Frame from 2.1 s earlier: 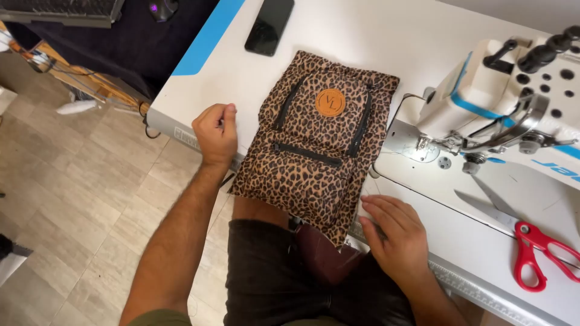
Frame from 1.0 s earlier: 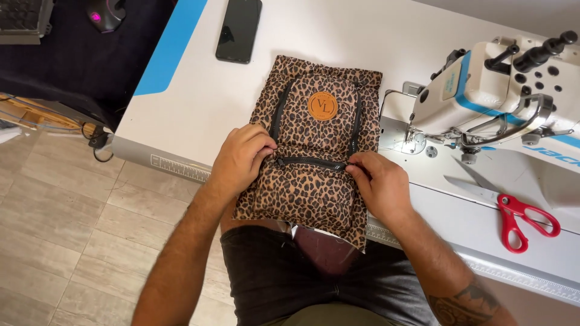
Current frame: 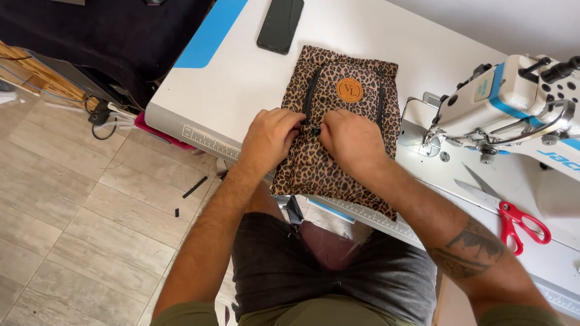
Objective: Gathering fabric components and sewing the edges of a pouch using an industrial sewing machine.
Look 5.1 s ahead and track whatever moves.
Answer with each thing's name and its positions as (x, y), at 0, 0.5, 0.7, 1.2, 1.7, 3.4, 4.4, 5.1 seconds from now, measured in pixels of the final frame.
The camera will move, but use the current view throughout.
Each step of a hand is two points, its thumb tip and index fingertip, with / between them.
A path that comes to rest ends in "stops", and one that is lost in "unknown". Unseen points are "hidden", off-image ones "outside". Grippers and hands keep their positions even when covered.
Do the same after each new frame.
left hand: (295, 130)/(304, 117) (296, 126)/(311, 123) (301, 128)/(312, 125) (302, 126)/(304, 128) (299, 191)/(281, 135) unknown
right hand: (321, 127)/(331, 133) (350, 126)/(349, 134) (394, 149)/(387, 140) (381, 148)/(379, 145) (404, 200)/(413, 183) (350, 237)/(361, 241) outside outside

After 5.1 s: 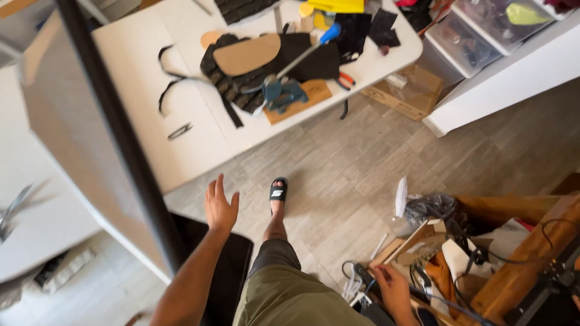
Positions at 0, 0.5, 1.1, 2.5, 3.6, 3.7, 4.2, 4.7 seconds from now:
small black quilted panel: hidden hidden outside outside (314, 0) outside (293, 4) (308, 13)
silver and black lining piece: (306, 56) (306, 56) (295, 8) (289, 50) (315, 34) (320, 30) (302, 30) (327, 36)
left hand: (235, 192)/(221, 173) (245, 77)/(221, 75) outside (264, 25)/(264, 23) (282, 26)/(287, 7) (281, 26)/(285, 7) (281, 25)/(277, 22) (268, 24)/(259, 18)
right hand: (375, 268)/(373, 268) (369, 199)/(368, 201) (357, 10)/(351, 16) outside (320, 1)/outside outside outside (317, 6)/(320, 2)

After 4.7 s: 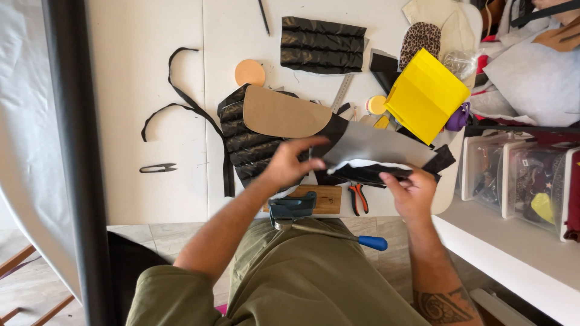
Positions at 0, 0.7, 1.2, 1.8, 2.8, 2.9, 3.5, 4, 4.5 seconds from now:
small black quilted panel: (370, 173) (404, 192) (398, 185) (421, 219) (424, 208) (425, 211) (423, 245) (423, 247) (418, 224)
silver and black lining piece: (376, 147) (416, 168) (407, 166) (446, 197) (449, 188) (450, 190) (450, 226) (449, 228) (438, 205)
large black quilted panel with tan template: (272, 129) (277, 146) (158, 153) (162, 148) stops
small black quilted panel: hidden (259, 129) (259, 129) (271, 133) (294, 190) (291, 182) (308, 161) (288, 150) (216, 141)
silver and black lining piece: hidden (291, 116) (291, 116) (291, 116) (291, 116) (291, 116) (295, 115) (287, 115) (242, 111)
left hand: (321, 161)/(316, 137) (257, 149)/(248, 134) (128, 156)/(108, 143) (264, 168)/(278, 160) (214, 137)/(216, 118) (226, 133)/(228, 116) (266, 136)/(270, 132) (236, 129)/(236, 122) (150, 125)/(153, 120)
right hand: (383, 176)/(389, 175) (416, 193)/(421, 195) (410, 185)/(416, 190) (441, 219)/(443, 225) (440, 210)/(445, 217) (441, 214)/(446, 221) (441, 250)/(443, 257) (438, 251)/(444, 251) (430, 227)/(438, 226)

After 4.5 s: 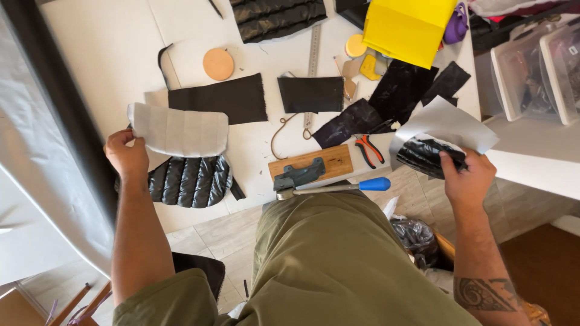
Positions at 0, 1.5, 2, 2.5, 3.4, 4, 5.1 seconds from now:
small black quilted panel: (430, 155) (448, 168) (423, 150) (442, 166) (489, 141) (487, 130) (483, 103)
silver and black lining piece: (446, 127) (466, 137) (437, 125) (464, 144) (498, 119) (495, 110) (495, 78)
small black quilted panel: (179, 130) (270, 119) (306, 70) stops
silver and black lining piece: (213, 100) (228, 59) (211, 61) (278, 99) (304, 68) stops
yellow sheet: (408, 27) (408, 27) (408, 27) (408, 27) (418, 5) (273, 26) (274, 23)
left hand: (138, 139)/(139, 134) (219, 85)/(216, 76) (219, 101)/(223, 93) (291, 133)/(295, 122) (380, 20)/outside (247, 49)/(238, 48) (359, 82)/(351, 63)
right hand: (444, 154)/(453, 150) (465, 167)/(476, 169) (435, 148)/(448, 154) (454, 166)/(465, 170) (496, 142)/(504, 139) (495, 128)/(503, 127) (496, 104)/(499, 99)

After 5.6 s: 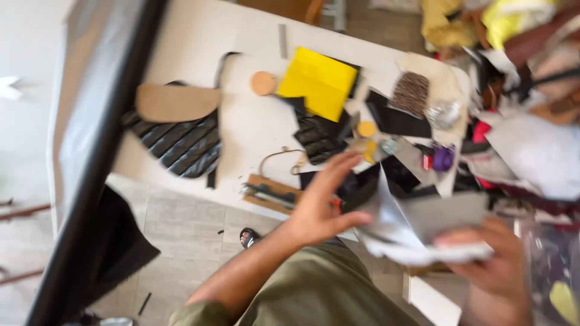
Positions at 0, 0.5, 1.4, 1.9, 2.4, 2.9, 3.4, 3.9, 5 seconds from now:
small black quilted panel: (426, 252) (238, 272) outside outside outside outside outside outside outside
silver and black lining piece: (426, 217) (211, 208) outside outside outside outside outside outside outside
left hand: (366, 218)/(357, 159) (180, 276)/(176, 250) outside outside outside outside outside outside outside
right hand: (442, 256)/(440, 245) (241, 227)/(242, 212) outside outside outside outside outside (92, 156)/(102, 137) outside

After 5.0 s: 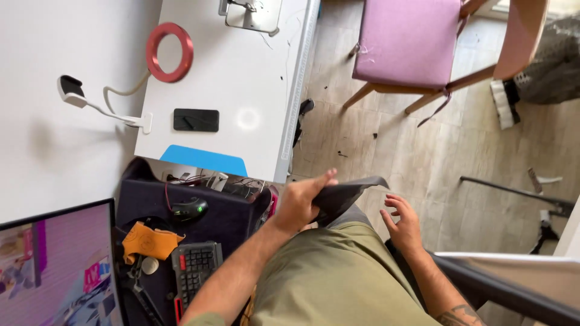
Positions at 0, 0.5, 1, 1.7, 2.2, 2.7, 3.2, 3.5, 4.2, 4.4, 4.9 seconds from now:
small black quilted panel: (333, 204) (266, 88) (248, 58) (247, 65) (256, 72) stops
silver and black lining piece: (352, 190) (270, 88) (254, 62) (248, 71) (264, 76) stops
left hand: (319, 186)/(332, 167) (245, 79)/(229, 83) (245, 65)/(219, 58) (264, 68)/(244, 62) (277, 71)/(256, 72) (363, 58)/(356, 56) (280, 106)/(275, 102) (189, 45)/(183, 46) (334, 9)/(336, 9) (286, 3)/(265, 8) outside
right hand: (383, 208)/(387, 200) (405, 101)/(405, 96) (402, 7)/(396, 1) (319, 2)/outside outside outside (330, 17)/(304, 17) (309, 8)/(300, 16) outside outside outside

